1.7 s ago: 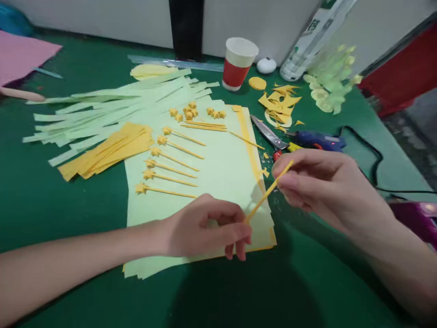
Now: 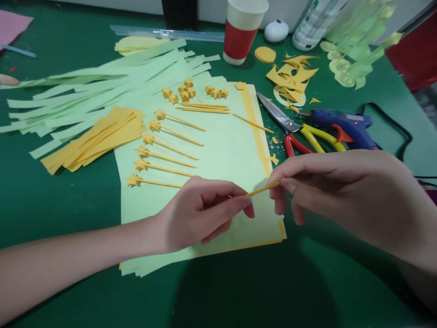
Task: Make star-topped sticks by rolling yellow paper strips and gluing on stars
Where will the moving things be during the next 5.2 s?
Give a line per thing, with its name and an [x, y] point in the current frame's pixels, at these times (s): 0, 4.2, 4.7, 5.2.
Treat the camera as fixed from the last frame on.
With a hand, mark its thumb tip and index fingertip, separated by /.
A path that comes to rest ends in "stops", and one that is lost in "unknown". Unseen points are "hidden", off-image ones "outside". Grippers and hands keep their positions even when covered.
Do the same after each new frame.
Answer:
rolled yellow paper stick: [259, 190] [251, 187] [253, 187] [252, 191]
blue hot glue gun: [343, 126] hidden [406, 122] [354, 126]
left hand: [249, 199]/[250, 221] [247, 195]/[259, 206] [250, 198]/[259, 210] [252, 196]/[258, 213]

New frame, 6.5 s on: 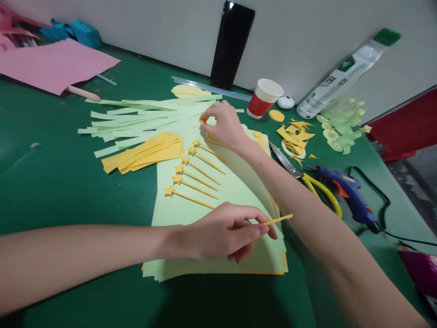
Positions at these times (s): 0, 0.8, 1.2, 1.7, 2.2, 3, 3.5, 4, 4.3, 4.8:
yellow paper star: [203, 123] [349, 192] [312, 198] [290, 205] [288, 208] stops
left hand: [266, 228]/[272, 243] [269, 223]/[270, 237] [272, 224]/[271, 230] [271, 231]/[273, 236] [269, 232]/[272, 237] [274, 232]/[274, 237] [271, 228]/[272, 235] [270, 227]/[270, 238] [268, 228]/[269, 242] [268, 230]/[271, 247]
right hand: [204, 124]/[202, 125] [360, 196]/[354, 189] [315, 202]/[311, 194] [289, 214]/[291, 199] stops

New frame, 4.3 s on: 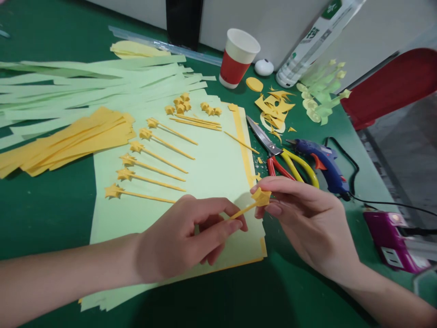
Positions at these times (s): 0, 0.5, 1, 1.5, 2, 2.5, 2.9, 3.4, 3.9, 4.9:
rolled yellow paper stick: [241, 212] [241, 213] [244, 206] [238, 193] [191, 130] [183, 130] stops
yellow paper star: [261, 197] [261, 198] [260, 184] [262, 151] [188, 126] [157, 116] stops
bunch of yellow paper sticks: [196, 121] [196, 121] [196, 121] [196, 121] [196, 121] [196, 121] [196, 121] [191, 121] [204, 112] [208, 111]
left hand: [239, 223]/[243, 238] [240, 226]/[244, 244] [242, 220]/[247, 238] [248, 228]/[247, 225] [230, 238]/[241, 254] [233, 236]/[239, 256] [230, 236]/[240, 256] [233, 237]/[239, 253] stops
right hand: [266, 205]/[264, 186] [264, 206]/[263, 189] [254, 207]/[251, 186] [245, 183]/[250, 192] [182, 119]/[180, 122] [175, 122]/[172, 127] [177, 115]/[176, 117] [199, 122]/[196, 124] [208, 110]/[207, 111] [210, 105]/[205, 106]

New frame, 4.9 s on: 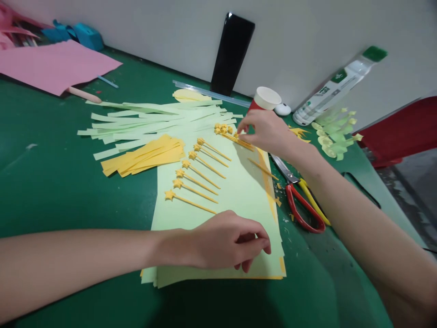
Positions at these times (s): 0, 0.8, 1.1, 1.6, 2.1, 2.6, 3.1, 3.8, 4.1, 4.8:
rolled yellow paper stick: [263, 169] [259, 171] [282, 187] [273, 242] [280, 235] [284, 236] [282, 234] [270, 237] [271, 235] [268, 233]
left hand: [257, 245]/[266, 260] [263, 244]/[268, 259] [263, 253]/[266, 270] [275, 250]/[267, 260] [270, 238]/[254, 253] [271, 240]/[256, 245] [269, 239]/[254, 242] [265, 227]/[274, 243] [268, 238]/[269, 250] [262, 236]/[265, 251]
right hand: [242, 138]/[237, 138] [254, 164]/[253, 168] [273, 169]/[271, 168] [276, 233]/[276, 228] [289, 239]/[289, 233] [294, 236]/[295, 234] [293, 236]/[296, 233] [283, 237]/[281, 242] [277, 234]/[276, 238] [285, 230]/[280, 237]

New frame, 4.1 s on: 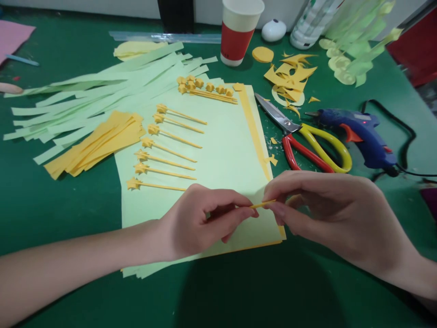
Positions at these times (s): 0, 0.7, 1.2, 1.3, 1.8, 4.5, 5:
rolled yellow paper stick: [256, 206] [252, 204] [253, 203] [253, 203] [251, 201] [248, 191] [248, 191]
left hand: [250, 211]/[256, 223] [245, 209]/[251, 224] [246, 208]/[252, 222] [246, 208]/[252, 222] [245, 204]/[252, 220] [242, 195]/[250, 210] [242, 194]/[250, 211]
right hand: [259, 205]/[261, 209] [271, 197]/[264, 207] [265, 203]/[263, 209] [264, 203]/[263, 209] [287, 177]/[271, 180] unknown

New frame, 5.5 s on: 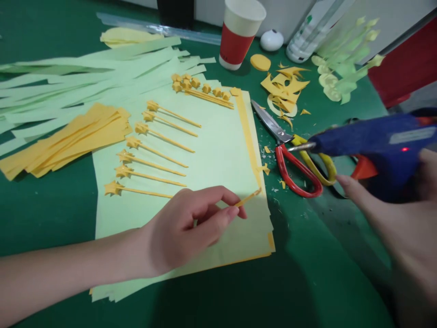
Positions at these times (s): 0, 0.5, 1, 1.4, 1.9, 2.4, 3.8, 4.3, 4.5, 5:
rolled yellow paper stick: [242, 202] [239, 205] [235, 207] [239, 205] [240, 204] [240, 208] [240, 211] stops
yellow paper star: hidden hidden hidden [181, 79] [185, 53] [306, 168] [264, 194] stops
blue hot glue gun: hidden [355, 139] [375, 142] stops
left hand: [233, 208]/[241, 224] [235, 208]/[242, 226] [237, 212]/[240, 229] [236, 211]/[239, 226] [237, 211]/[237, 227] [234, 214]/[238, 225] [241, 219]/[237, 221] [243, 218]/[239, 223] [242, 218]/[238, 223] [240, 220]/[243, 235]

